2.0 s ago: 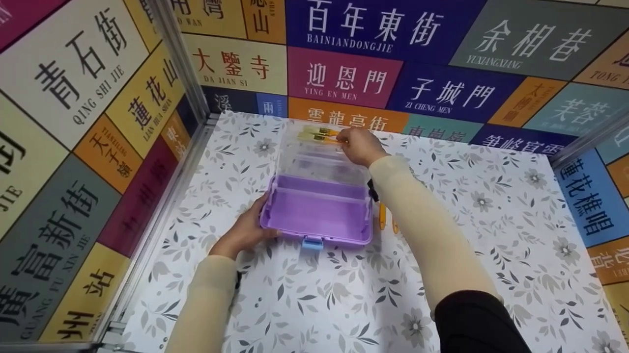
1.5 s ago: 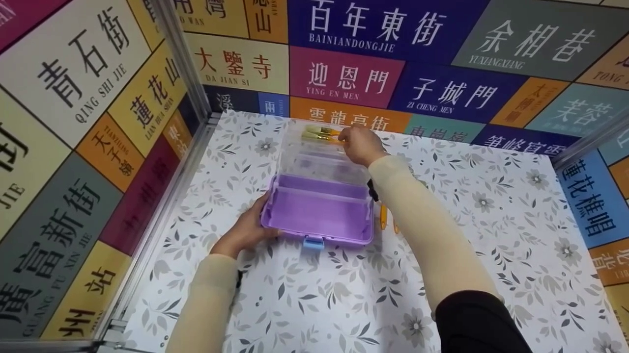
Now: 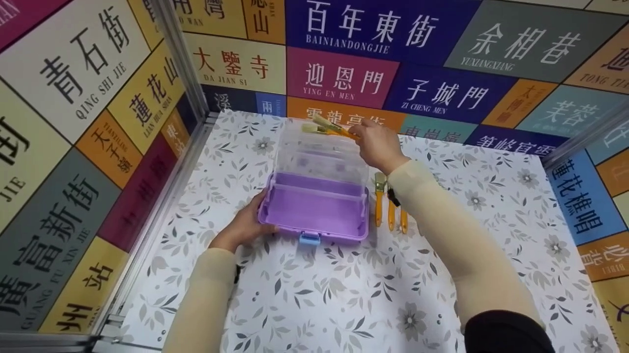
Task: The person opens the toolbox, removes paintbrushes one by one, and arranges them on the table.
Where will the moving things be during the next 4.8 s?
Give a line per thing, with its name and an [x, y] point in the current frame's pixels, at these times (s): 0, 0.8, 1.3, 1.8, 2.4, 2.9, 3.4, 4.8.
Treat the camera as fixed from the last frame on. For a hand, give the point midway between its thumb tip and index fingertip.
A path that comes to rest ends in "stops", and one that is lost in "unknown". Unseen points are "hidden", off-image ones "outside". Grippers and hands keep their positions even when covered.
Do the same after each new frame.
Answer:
orange-handled paintbrush: [337, 128] [393, 177] [430, 207] [445, 212] [447, 209] [441, 204] [433, 205] [434, 207]
right hand: [359, 134] [408, 182] [440, 212] [457, 221] [454, 213] [448, 208] [441, 209] [447, 210]

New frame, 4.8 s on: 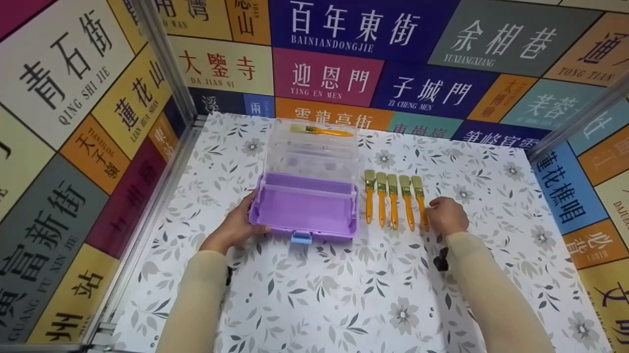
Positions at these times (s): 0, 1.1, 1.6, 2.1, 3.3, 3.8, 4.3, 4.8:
orange-handled paintbrush: [421, 201] [408, 185] stops
right hand: [435, 204] [424, 218] [414, 228] [386, 205] [342, 135] [333, 132] [330, 137] [331, 137]

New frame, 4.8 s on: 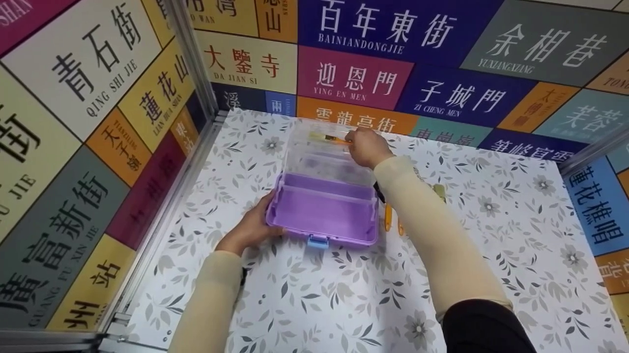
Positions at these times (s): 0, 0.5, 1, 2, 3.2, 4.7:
orange-handled paintbrush: [338, 139] [338, 140] [339, 138] [368, 153] [441, 238] [465, 216]
right hand: [354, 140] [355, 138] [355, 137] [386, 155] [459, 247] [474, 219]

